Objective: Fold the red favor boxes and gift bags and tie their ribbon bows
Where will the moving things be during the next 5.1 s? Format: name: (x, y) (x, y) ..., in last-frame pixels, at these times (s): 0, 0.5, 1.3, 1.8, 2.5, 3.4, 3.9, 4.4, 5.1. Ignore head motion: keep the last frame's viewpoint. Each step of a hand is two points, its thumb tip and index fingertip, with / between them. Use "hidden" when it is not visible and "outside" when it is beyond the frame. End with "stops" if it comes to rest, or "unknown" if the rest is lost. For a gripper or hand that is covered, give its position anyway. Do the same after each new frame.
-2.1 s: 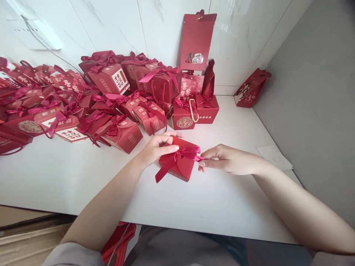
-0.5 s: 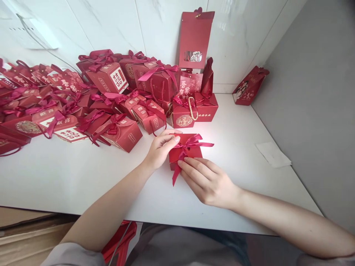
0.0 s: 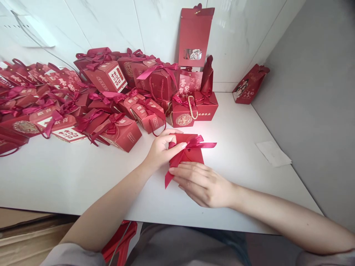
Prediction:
red favor box with ribbon bow: (186, 151) (186, 159) (189, 159) (191, 156) (189, 156) (183, 164) (184, 164) (183, 163) (177, 161)
left hand: (185, 144)/(170, 150) (187, 153)/(175, 154) (180, 180)/(168, 188) (177, 161)/(173, 171) (172, 153)/(170, 162) (163, 170)/(155, 169) (174, 161)/(170, 160) (175, 152)/(163, 160) (168, 154)/(162, 156)
right hand: (186, 184)/(172, 179) (200, 144)/(198, 144) (200, 162)/(208, 153) (203, 143)/(208, 151) (205, 151)/(204, 159) (199, 159)/(202, 163) (202, 151)/(189, 156) (199, 156)/(201, 164) (195, 153)/(194, 159)

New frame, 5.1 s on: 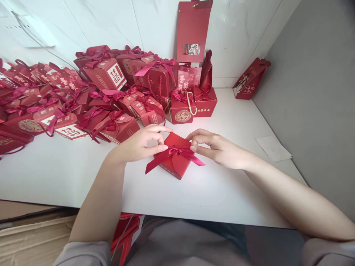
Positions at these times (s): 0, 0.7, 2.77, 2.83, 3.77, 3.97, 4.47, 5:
red favor box with ribbon bow: (175, 155) (178, 136) (179, 129) (179, 129) (179, 129) (179, 129) (179, 130) (176, 127)
left hand: (166, 149)/(160, 151) (176, 145)/(176, 128) (175, 133)/(172, 121) (175, 133)/(173, 121) unknown
right hand: (192, 147)/(191, 154) (200, 130)/(197, 133) (266, 187)/(268, 171) (270, 188)/(269, 170) (264, 189)/(263, 171) (264, 186)/(263, 171) (256, 180)/(265, 168) (203, 144)/(208, 142)

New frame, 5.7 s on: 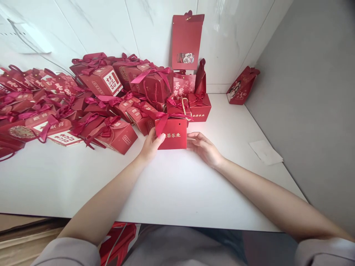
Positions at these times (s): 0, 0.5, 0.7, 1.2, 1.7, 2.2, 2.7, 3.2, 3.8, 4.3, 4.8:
red favor box with ribbon bow: (171, 133) (182, 140) (185, 137) (187, 135) (186, 138) stops
left hand: (164, 133)/(165, 128) (175, 145)/(172, 130) (158, 133)/(169, 131) (152, 135)/(149, 142) (152, 137)/(150, 142) (149, 137)/(149, 139) (149, 137)/(148, 140) (148, 140)/(148, 139) (149, 140)/(149, 139) (153, 141)/(149, 138) (158, 143)/(151, 137)
right hand: (191, 141)/(189, 137) (187, 149)/(183, 132) (192, 143)/(185, 132) (197, 138)/(187, 135) (196, 140)/(186, 133) stops

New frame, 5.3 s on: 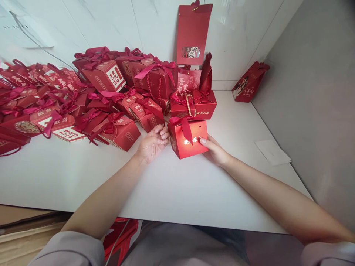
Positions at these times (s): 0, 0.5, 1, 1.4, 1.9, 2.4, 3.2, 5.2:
red favor box with ribbon bow: (189, 138) (189, 138) (189, 137) (189, 137) (189, 137) (189, 138) (191, 132) (178, 137)
left hand: (162, 143)/(155, 134) (162, 141)/(154, 134) (163, 141)/(155, 134) (162, 143)/(156, 134) (164, 144)/(158, 135) (163, 143)/(158, 135) (174, 144)/(172, 129) unknown
right hand: (199, 139)/(190, 131) (199, 138)/(190, 130) (199, 138)/(190, 130) (199, 138)/(190, 130) (198, 139)/(190, 130) (198, 138)/(190, 130) (200, 135)/(192, 127) (192, 158)/(194, 143)

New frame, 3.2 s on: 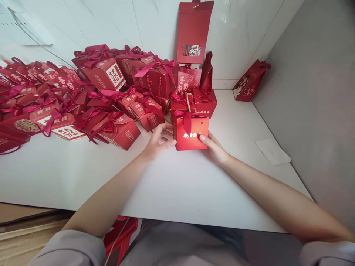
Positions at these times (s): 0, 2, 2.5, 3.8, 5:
red favor box with ribbon bow: (191, 132) (178, 136) (156, 120) (184, 132) (177, 126)
right hand: (200, 134)/(192, 126) (192, 157)/(194, 142) (194, 154)/(192, 143) (193, 152)/(187, 141) (231, 166)/(231, 177)

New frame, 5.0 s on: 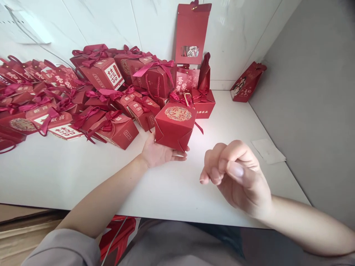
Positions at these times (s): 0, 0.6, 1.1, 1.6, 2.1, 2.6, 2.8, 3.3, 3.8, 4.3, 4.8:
red favor box with ribbon bow: (175, 126) (177, 125) (177, 126) (178, 126) (179, 127) (180, 127) (180, 127) stops
right hand: (225, 163)/(226, 173) (247, 188)/(249, 208) (246, 187)/(251, 207) (242, 182)/(244, 198) (234, 178)/(239, 192) (238, 181)/(245, 193) (239, 192)/(246, 189) (235, 189)/(249, 182) (246, 180)/(256, 170) (253, 178)/(257, 168) (251, 182)/(250, 158)

